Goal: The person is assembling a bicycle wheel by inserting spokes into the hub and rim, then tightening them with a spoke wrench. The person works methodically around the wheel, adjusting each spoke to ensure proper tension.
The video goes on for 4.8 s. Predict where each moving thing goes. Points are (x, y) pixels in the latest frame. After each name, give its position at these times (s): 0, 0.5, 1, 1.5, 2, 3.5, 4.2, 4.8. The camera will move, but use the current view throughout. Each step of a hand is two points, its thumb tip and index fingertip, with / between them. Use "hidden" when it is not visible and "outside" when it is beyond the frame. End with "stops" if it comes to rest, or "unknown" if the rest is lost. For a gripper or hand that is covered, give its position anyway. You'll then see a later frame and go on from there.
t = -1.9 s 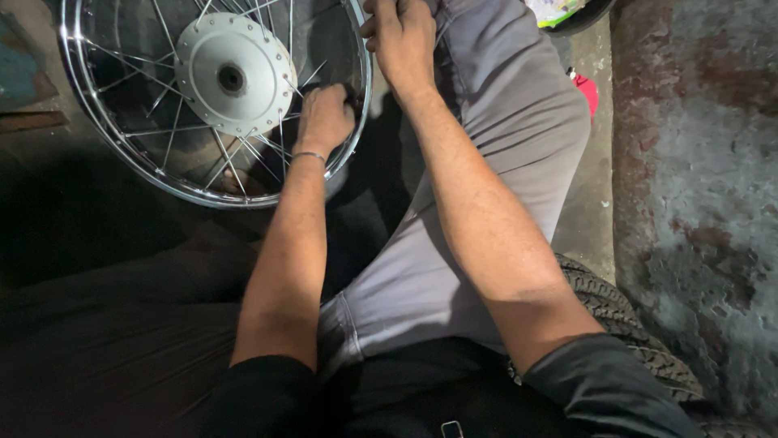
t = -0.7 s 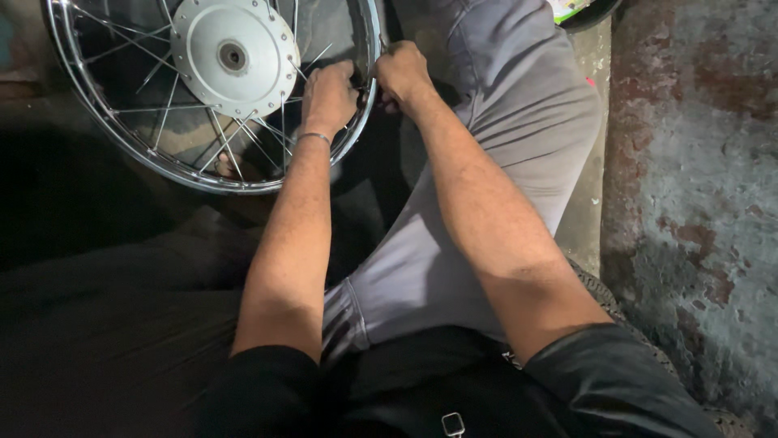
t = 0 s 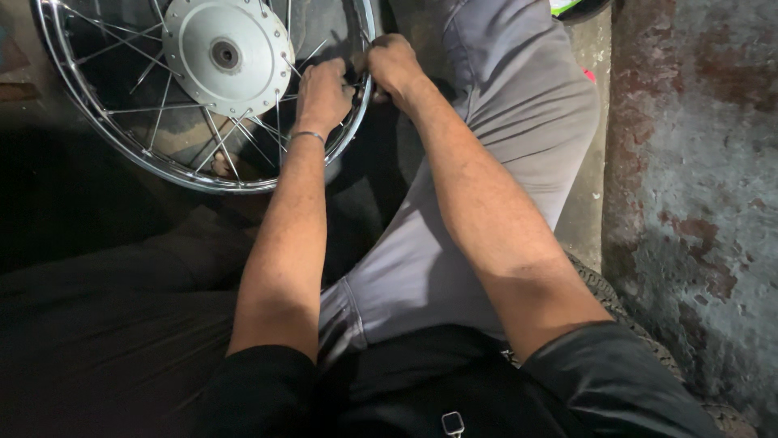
small metal spoke wrench: (368, 49) (365, 45) (365, 46) (363, 47) (355, 54) (356, 58) (358, 54) (382, 61)
left hand: (349, 85)/(345, 78) (348, 84)/(346, 75) (349, 84)/(346, 75) (237, 51)/(197, 41) (198, 49)/(166, 47) (342, 86)/(342, 84) stops
right hand: (365, 59)/(360, 61) (358, 59)/(357, 62) (357, 59)/(361, 56) (354, 55)/(360, 67) (348, 63)/(355, 74) (347, 70)/(348, 79) (347, 67)/(350, 76) (348, 63)/(351, 72)

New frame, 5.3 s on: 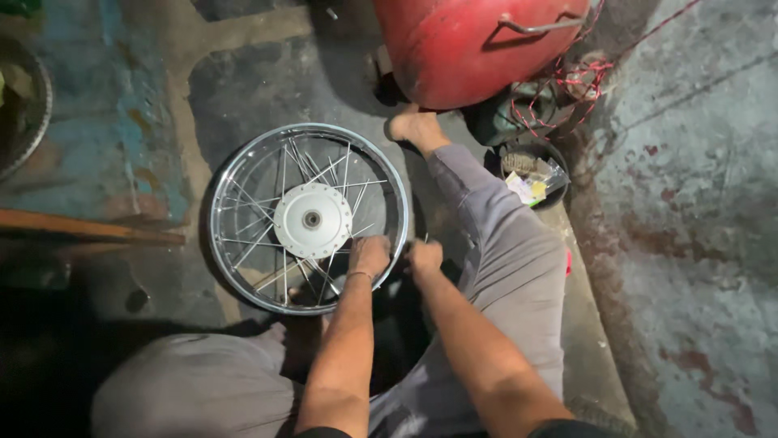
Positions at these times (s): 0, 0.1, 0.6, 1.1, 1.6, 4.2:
small metal spoke wrench: (425, 240) (412, 253) hidden hidden hidden hidden
left hand: (386, 249)/(389, 246) (385, 252)/(388, 250) (367, 246)/(366, 245) (304, 238)/(289, 234) (302, 232)/(295, 231) unknown
right hand: (412, 238)/(410, 245) (404, 246)/(400, 252) (393, 258)/(386, 262) (394, 257)/(389, 264) (398, 253)/(393, 260) (408, 258)/(401, 264)

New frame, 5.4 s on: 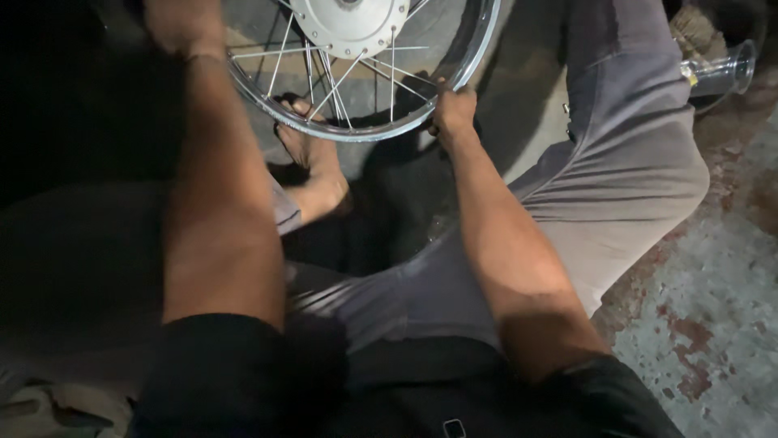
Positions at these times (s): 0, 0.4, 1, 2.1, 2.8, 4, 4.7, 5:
chrome spoked wheel with silver hub: (349, 10) (341, 12) (345, 21) (344, 32) (342, 50) (332, 59) (337, 33) (339, 21)
small metal spoke wrench: hidden hidden hidden (466, 97) (489, 110) hidden hidden hidden
small silver spoke nipple: hidden hidden hidden hidden hidden (484, 109) (453, 105) (440, 103)
right hand: (441, 78)/(441, 87) (433, 80)/(434, 89) (429, 79)/(428, 92) (452, 93)/(446, 95) (466, 110)/(472, 106) unknown

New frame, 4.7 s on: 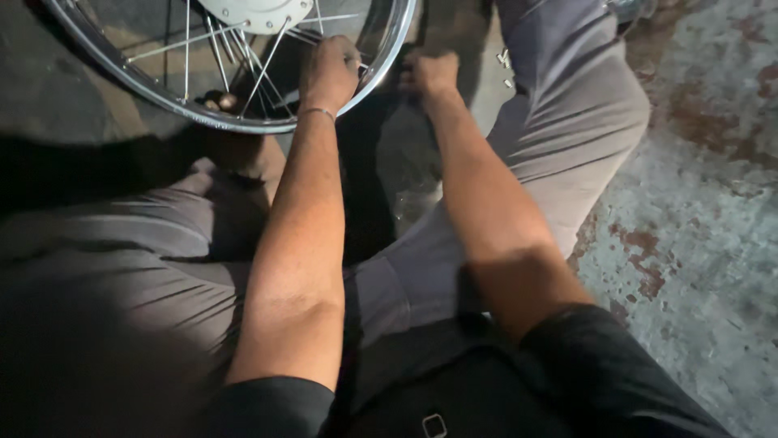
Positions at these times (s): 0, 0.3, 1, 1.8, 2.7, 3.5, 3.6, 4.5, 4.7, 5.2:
small silver spoke nipple: (394, 72) (380, 73) (378, 71) (375, 68) (371, 70) (371, 70) (371, 69) (367, 71) hidden hidden
left hand: (359, 50)/(363, 48) (361, 51)/(363, 49) (357, 49)/(361, 49) (358, 58)/(359, 54) (359, 57)/(361, 52) (358, 59)/(359, 55) (358, 59)/(360, 57) (358, 60)/(357, 56) (377, 70)/(360, 56) (374, 85)/(361, 68)
right hand: (407, 47)/(404, 46) (378, 67)/(374, 61) (387, 73)/(374, 65) (389, 70)/(369, 73) (379, 71)/(365, 80) (383, 67)/(372, 69) (384, 66)/(370, 68) (372, 67)/(364, 79) (388, 61)/(381, 70) (406, 64)/(425, 55)

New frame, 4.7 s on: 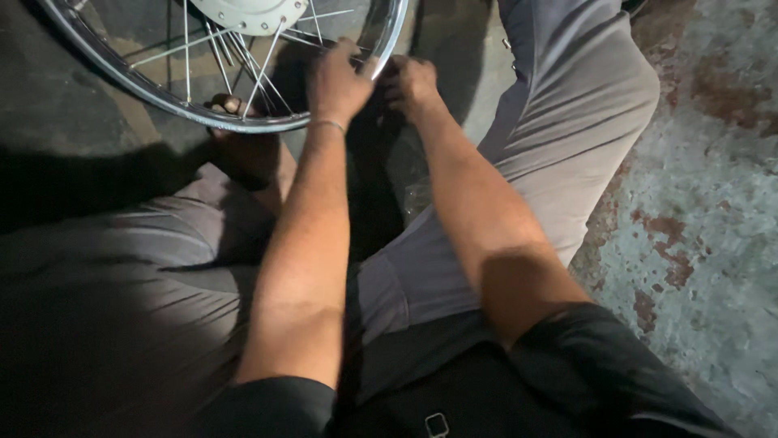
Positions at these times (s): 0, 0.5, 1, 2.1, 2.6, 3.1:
chrome spoked wheel with silver hub: (246, 10) (248, 24) (245, 9) outside (245, 3) (243, 5)
small metal spoke wrench: hidden hidden hidden (408, 5) (387, 34) (363, 63)
left hand: (378, 62)/(361, 49) (377, 78)/(363, 61) (378, 74)/(359, 57) (371, 76)/(356, 55) (356, 52)/(347, 48) (356, 55)/(354, 36)
right hand: (390, 52)/(384, 62) (410, 54)/(429, 43) (398, 45)/(433, 33) outside (385, 33)/(387, 27) (360, 78)/(362, 65)

